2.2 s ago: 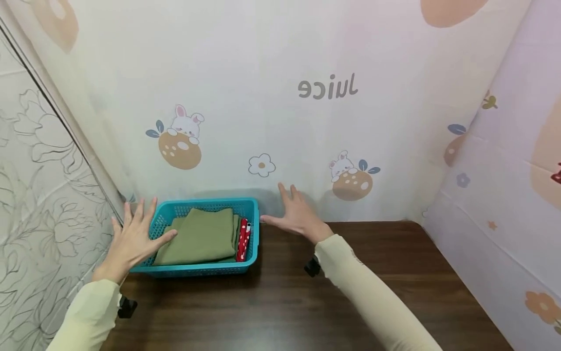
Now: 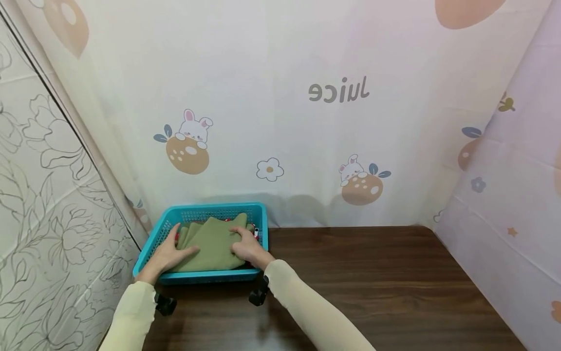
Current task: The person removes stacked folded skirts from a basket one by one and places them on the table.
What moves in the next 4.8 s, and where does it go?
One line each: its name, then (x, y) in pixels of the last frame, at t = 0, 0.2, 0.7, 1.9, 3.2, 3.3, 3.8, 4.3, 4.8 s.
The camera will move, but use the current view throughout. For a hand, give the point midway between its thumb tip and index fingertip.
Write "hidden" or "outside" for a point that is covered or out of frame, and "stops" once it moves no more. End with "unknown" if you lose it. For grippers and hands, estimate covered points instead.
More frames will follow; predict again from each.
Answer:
light olive green folded skirt: (210, 244) (212, 243) (217, 244) (224, 230) (310, 240) (318, 242) (348, 256) (371, 261) (371, 253)
left hand: (194, 235) (196, 234) (206, 237) (214, 225) (295, 233) (303, 235) (332, 250) (359, 263) (359, 255)
right hand: (239, 240) (242, 239) (238, 240) (246, 222) (335, 231) (341, 233) (369, 246) (396, 253) (394, 242)

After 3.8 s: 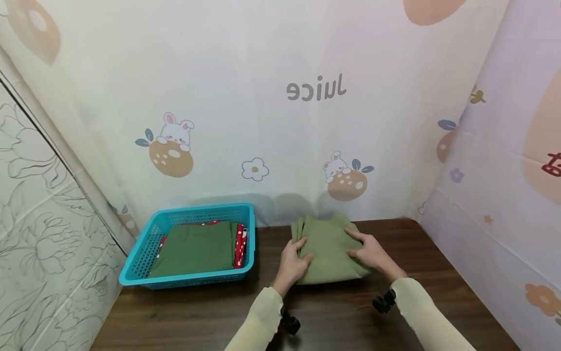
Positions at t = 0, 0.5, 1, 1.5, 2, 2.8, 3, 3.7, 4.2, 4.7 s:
light olive green folded skirt: (330, 251) (353, 255) (353, 247) stops
left hand: (318, 246) (345, 258) (345, 250) (346, 257) (336, 250) (292, 219) (280, 219) (224, 226) (195, 226) (175, 225)
right hand: (355, 241) (381, 246) (380, 236) (382, 238) (384, 237) (338, 211) (321, 209) (275, 211) (249, 215) (222, 225)

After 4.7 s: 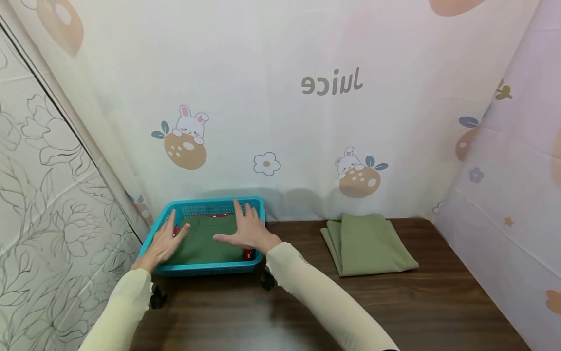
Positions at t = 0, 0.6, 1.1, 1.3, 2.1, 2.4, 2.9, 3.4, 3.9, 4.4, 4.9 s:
dark green folded skirt: (206, 241) (206, 241) (208, 239) (209, 239) (209, 239) (209, 240) (211, 241) (215, 241) (216, 239) (215, 234) (219, 224)
left hand: (188, 217) (193, 227) (196, 232) (197, 236) (197, 239) (194, 237) (205, 241) (211, 244) (210, 241) (209, 234) (214, 220)
right hand: (233, 218) (227, 227) (235, 231) (237, 232) (237, 234) (236, 231) (233, 232) (234, 236) (238, 238) (235, 229) (244, 217)

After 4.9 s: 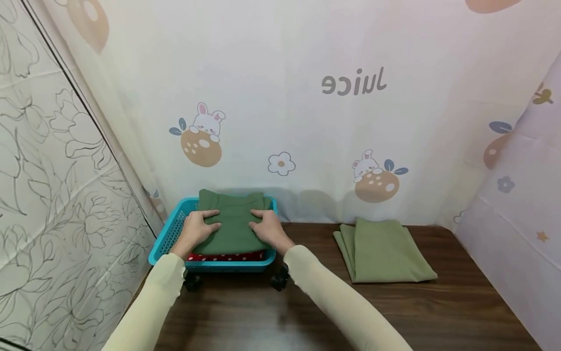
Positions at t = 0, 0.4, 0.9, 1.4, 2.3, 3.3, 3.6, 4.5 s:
dark green folded skirt: (232, 222) (257, 220) (290, 225) (314, 244) (317, 250) stops
left hand: (227, 218) (251, 215) (286, 218) (317, 234) (310, 246) (308, 249) (307, 246) (319, 233)
right hand: (257, 216) (283, 214) (316, 221) (333, 243) (342, 245) (336, 247) (335, 244) (344, 239)

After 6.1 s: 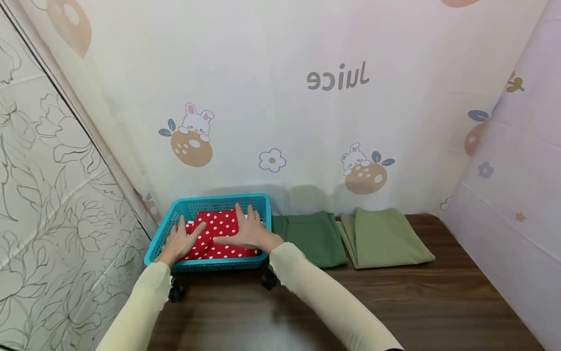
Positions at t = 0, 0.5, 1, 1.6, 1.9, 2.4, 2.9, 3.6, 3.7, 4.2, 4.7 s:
red polka dot folded skirt: (219, 236) (220, 235) (216, 234) (216, 234) (213, 234) (213, 235) (218, 237) (220, 236) (220, 236) (217, 234) (223, 224)
left hand: (199, 222) (201, 229) (193, 232) (193, 232) (189, 230) (203, 235) (208, 243) (210, 240) (210, 241) (208, 234) (213, 223)
right hand: (235, 223) (238, 239) (243, 243) (243, 244) (245, 244) (238, 242) (240, 240) (240, 240) (240, 240) (239, 231) (249, 219)

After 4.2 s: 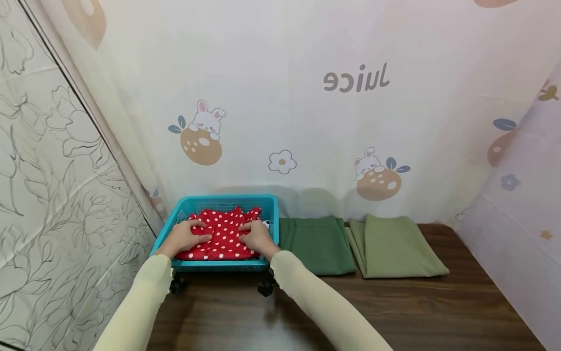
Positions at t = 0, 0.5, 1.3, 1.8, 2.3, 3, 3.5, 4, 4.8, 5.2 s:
red polka dot folded skirt: (224, 235) (230, 226) (275, 233) (320, 254) (360, 288) (395, 311) (418, 321) (420, 317) stops
left hand: (214, 234) (220, 224) (262, 229) (306, 256) (346, 292) (385, 321) (403, 334) (400, 330) (402, 324) (385, 301)
right hand: (245, 233) (257, 222) (307, 228) (355, 255) (398, 288) (437, 317) unknown

